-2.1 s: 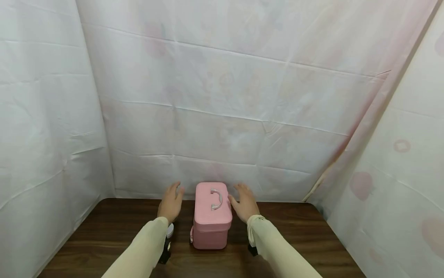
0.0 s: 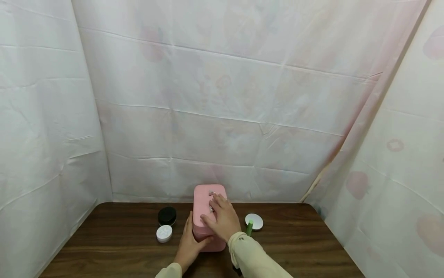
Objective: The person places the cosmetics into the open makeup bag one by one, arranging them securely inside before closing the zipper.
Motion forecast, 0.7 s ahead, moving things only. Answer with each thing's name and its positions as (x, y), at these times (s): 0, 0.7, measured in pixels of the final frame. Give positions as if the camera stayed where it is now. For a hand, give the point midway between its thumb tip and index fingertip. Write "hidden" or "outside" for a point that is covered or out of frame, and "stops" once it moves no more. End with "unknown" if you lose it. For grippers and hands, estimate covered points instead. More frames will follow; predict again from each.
right hand: (203, 211) (192, 223)

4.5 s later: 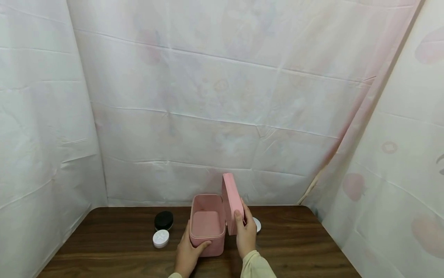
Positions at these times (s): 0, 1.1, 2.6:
right hand: (239, 206) (244, 208) (260, 215)

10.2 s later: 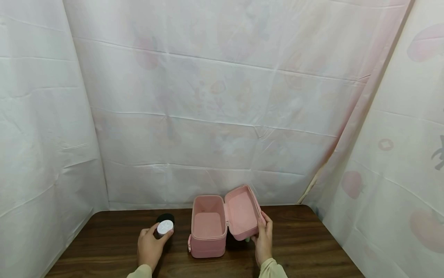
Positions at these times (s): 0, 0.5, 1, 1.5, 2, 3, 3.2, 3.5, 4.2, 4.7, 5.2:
small jar with white lid: (164, 229) (167, 223) (170, 220) (175, 216) (182, 213) (196, 209) (199, 209) (202, 209) (210, 207) (212, 210) (213, 211)
left hand: (162, 230) (165, 224) (168, 220) (173, 216) (180, 214) (197, 211) (200, 210) (203, 210) (210, 209) (212, 213) (214, 215)

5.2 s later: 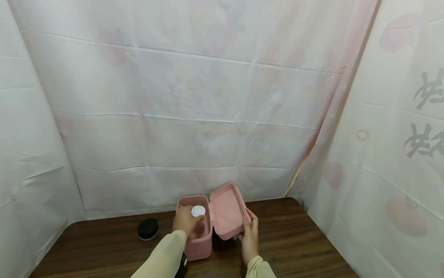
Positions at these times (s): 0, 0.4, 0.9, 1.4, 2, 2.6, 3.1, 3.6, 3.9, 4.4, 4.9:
left hand: (199, 216) (199, 216) (198, 217) (199, 221) (197, 224) (197, 224) (198, 225) (199, 223) (200, 223) (202, 216) (201, 209)

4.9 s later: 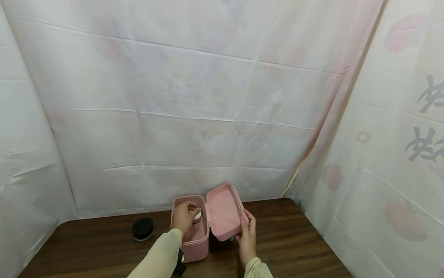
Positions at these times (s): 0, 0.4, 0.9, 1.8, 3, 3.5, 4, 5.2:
round jar with black lid: (143, 229) (143, 229) (143, 229) hidden (143, 227) (144, 227) (144, 227) (145, 218)
left hand: (197, 210) (194, 207) (183, 204) (155, 209) (142, 225) (141, 227) (141, 227) (145, 217)

